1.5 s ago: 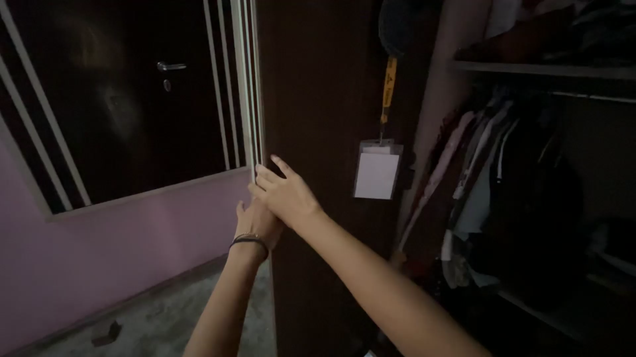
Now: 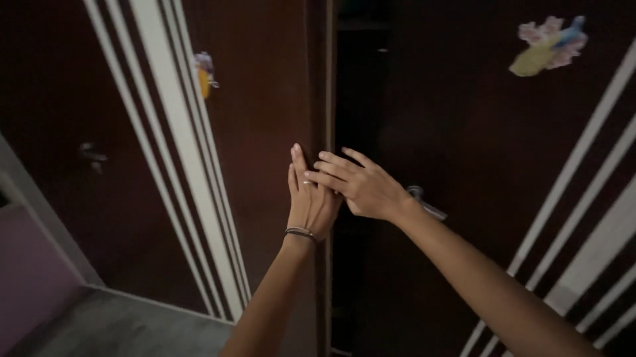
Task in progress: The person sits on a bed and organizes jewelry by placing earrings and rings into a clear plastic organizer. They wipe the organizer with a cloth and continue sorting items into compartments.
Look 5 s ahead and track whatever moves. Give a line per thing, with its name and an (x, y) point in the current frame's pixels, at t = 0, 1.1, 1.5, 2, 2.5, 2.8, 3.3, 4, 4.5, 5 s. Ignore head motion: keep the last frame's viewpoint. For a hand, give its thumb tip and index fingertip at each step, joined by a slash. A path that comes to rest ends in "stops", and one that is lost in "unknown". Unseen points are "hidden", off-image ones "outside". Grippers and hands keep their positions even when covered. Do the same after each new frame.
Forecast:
dark brown wardrobe door with orange bird sticker: (263, 174) (274, 183) (290, 182) (313, 183) (276, 190) (268, 181) (267, 167) (275, 175) (277, 191) (267, 208)
dark brown wardrobe door with peacock sticker and handle: (467, 174) (510, 216) (538, 232) (596, 282) (535, 259) (509, 231) (516, 222) (524, 254) (520, 273) (512, 280)
left hand: (337, 187)/(328, 161) (392, 198)/(383, 162) (408, 206)/(402, 167) (439, 244)/(415, 188) (414, 239)/(391, 185) (395, 236)/(392, 194) (385, 264)/(394, 188) (374, 259)/(404, 197) (381, 261)/(408, 203) (384, 253)/(407, 210)
right hand: (346, 184)/(308, 174) (429, 271)/(425, 217) (445, 283)/(441, 247) (479, 335)/(479, 297) (412, 272)/(413, 223) (402, 256)/(392, 218) (384, 283)/(398, 219) (384, 291)/(404, 230) (384, 300)/(405, 239) (381, 305)/(404, 244)

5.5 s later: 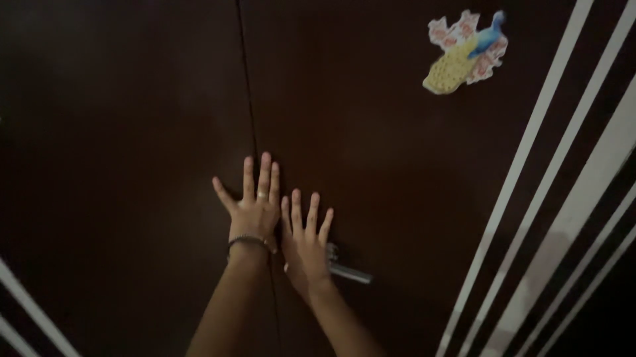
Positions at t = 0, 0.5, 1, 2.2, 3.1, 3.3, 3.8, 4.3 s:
dark brown wardrobe door with orange bird sticker: (119, 178) (105, 174) (131, 118) (131, 118) hidden hidden hidden hidden
dark brown wardrobe door with peacock sticker and handle: (388, 178) (363, 165) (370, 138) (370, 138) hidden hidden hidden hidden
left hand: (272, 249)/(273, 166) (267, 256)/(256, 172) (270, 216)/(272, 152) (99, 199)/(116, 159) outside unknown
right hand: (282, 253)/(286, 198) (256, 250)/(270, 203) (267, 232)/(278, 179) (160, 161)/(122, 143) outside unknown

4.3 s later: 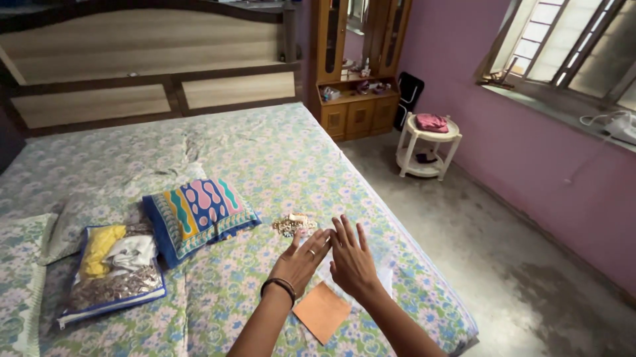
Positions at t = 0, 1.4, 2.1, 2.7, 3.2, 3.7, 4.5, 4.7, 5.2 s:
left hand: (302, 265)/(329, 239) (284, 250)/(305, 236) (287, 255)/(307, 247) (299, 255)/(313, 250) (300, 252)/(313, 250) (285, 225)/(305, 225) (285, 220)/(305, 219) (285, 228)/(303, 217) (292, 226)/(304, 215)
right hand: (334, 262)/(334, 229) (316, 251)/(326, 227) (305, 247)/(323, 229) (304, 251)/(323, 234) (295, 256)/(310, 236) (290, 255)/(309, 235) (292, 240)/(310, 220) (294, 237)/(311, 217) (301, 233)/(316, 217)

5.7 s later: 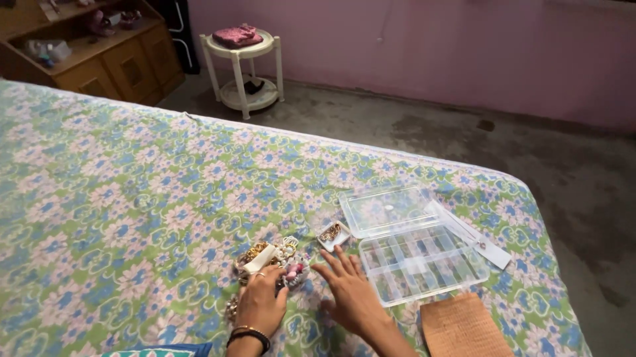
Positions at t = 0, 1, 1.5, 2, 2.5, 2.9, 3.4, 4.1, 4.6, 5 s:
small white box with clear lid: (333, 235) (333, 235) (333, 235) (331, 232) (328, 232) (334, 235) (341, 238) (345, 285) (343, 293) (335, 296)
cream folded jewelry insert: (259, 260) (259, 260) (259, 260) (259, 260) (259, 260) (259, 260) (259, 260) (233, 246) (227, 247) (227, 247)
tangled bunch of gold and beaded jewelry: (270, 268) (259, 270) (258, 274) (259, 276) (261, 273) (261, 273) (261, 273) (260, 257) (257, 271) (257, 271)
white chunky bead bracelet: (296, 275) (306, 273) (311, 272) stops
small cluster of gold rings: (331, 232) (331, 232) (331, 232) (330, 230) (327, 230) (325, 237) (323, 247) stops
left hand: (286, 289)/(282, 272) (304, 270)/(307, 265) (292, 283)/(293, 273) (323, 284)/(318, 259) (320, 280)/(307, 251) (320, 279)/(305, 251) (315, 281)/(306, 247) (285, 279)/(289, 253) (334, 293)/(330, 284) (329, 279)/(320, 272)
right hand: (324, 305)/(314, 264) (321, 295)/(317, 279) (342, 273)/(334, 257) (325, 251)/(345, 209) (325, 255)/(333, 207) (325, 241)/(303, 222) (330, 259)/(346, 214) (343, 289)/(350, 274) (354, 283)/(361, 272) (341, 297)/(355, 265)

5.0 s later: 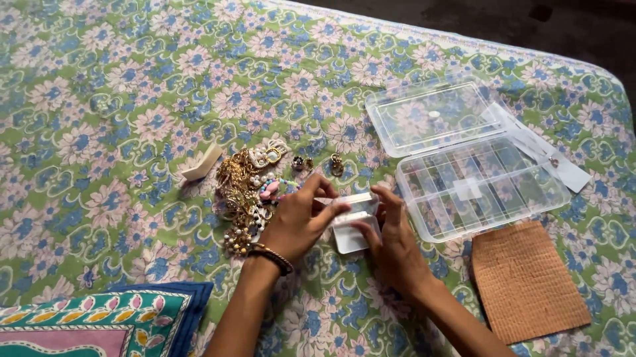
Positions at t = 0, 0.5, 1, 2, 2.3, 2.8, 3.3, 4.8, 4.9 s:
small white box with clear lid: (355, 226) (365, 205) (371, 190) (371, 190) (371, 190) (358, 189) (351, 194) (357, 182) (357, 182)
tangled bunch of gold and beaded jewelry: (248, 195) (248, 195) (262, 188) (273, 234) (246, 200) stops
pearl bracelet with gold dial: (269, 154) (269, 154) (272, 150) (310, 220) (319, 238) (325, 242) (321, 241) (344, 205) (345, 206)
left hand: (344, 204)/(331, 195) (337, 203)/(331, 197) (255, 159)/(243, 147) (247, 153)/(257, 151) (300, 184)/(307, 177) (317, 234)/(322, 227) (308, 180)/(315, 181) (341, 211)/(345, 213) (336, 207)/(340, 208)
right hand: (358, 224)/(378, 187) (368, 206)/(386, 181) (286, 163)/(289, 139) (319, 221)/(309, 218) (367, 212)/(355, 207) (372, 195)/(366, 191) (353, 230)/(343, 211) (358, 209)/(348, 216) (357, 211)/(347, 216)

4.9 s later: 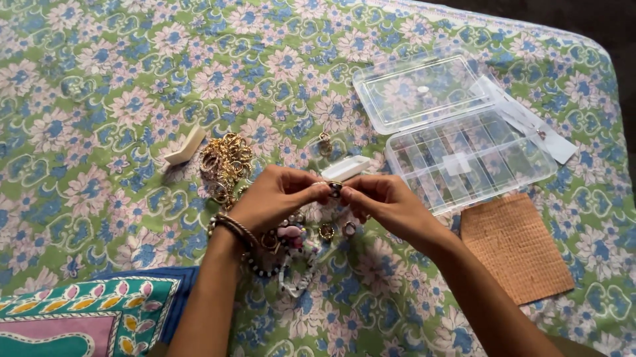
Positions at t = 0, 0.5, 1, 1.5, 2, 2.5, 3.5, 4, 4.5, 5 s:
clear plastic compartment organizer: (449, 135) (449, 135) (449, 135) (449, 135) (449, 135) (449, 135) (451, 124) (419, 136) (405, 135) (405, 135)
pearl bracelet with gold dial: (334, 188) (332, 188) (348, 166) (348, 169) (362, 156) (363, 160) (358, 196) (312, 160) (345, 182) (352, 187)
left hand: (324, 190)/(329, 191) (322, 192)/(327, 193) (337, 174)/(345, 167) (335, 178)/(342, 172) (332, 170)/(337, 159) (349, 165)/(353, 158) (349, 193)/(348, 178) (300, 159)/(301, 148) (334, 179)/(338, 158) (340, 184)/(342, 154)
right hand: (346, 193)/(336, 199) (342, 195)/(335, 188) (364, 166)/(365, 150) (366, 165)/(353, 157) (381, 148)/(368, 134) (383, 152)/(370, 140) (422, 212)/(413, 158) (356, 214)/(363, 163) (356, 187)/(349, 169) (362, 190)/(357, 182)

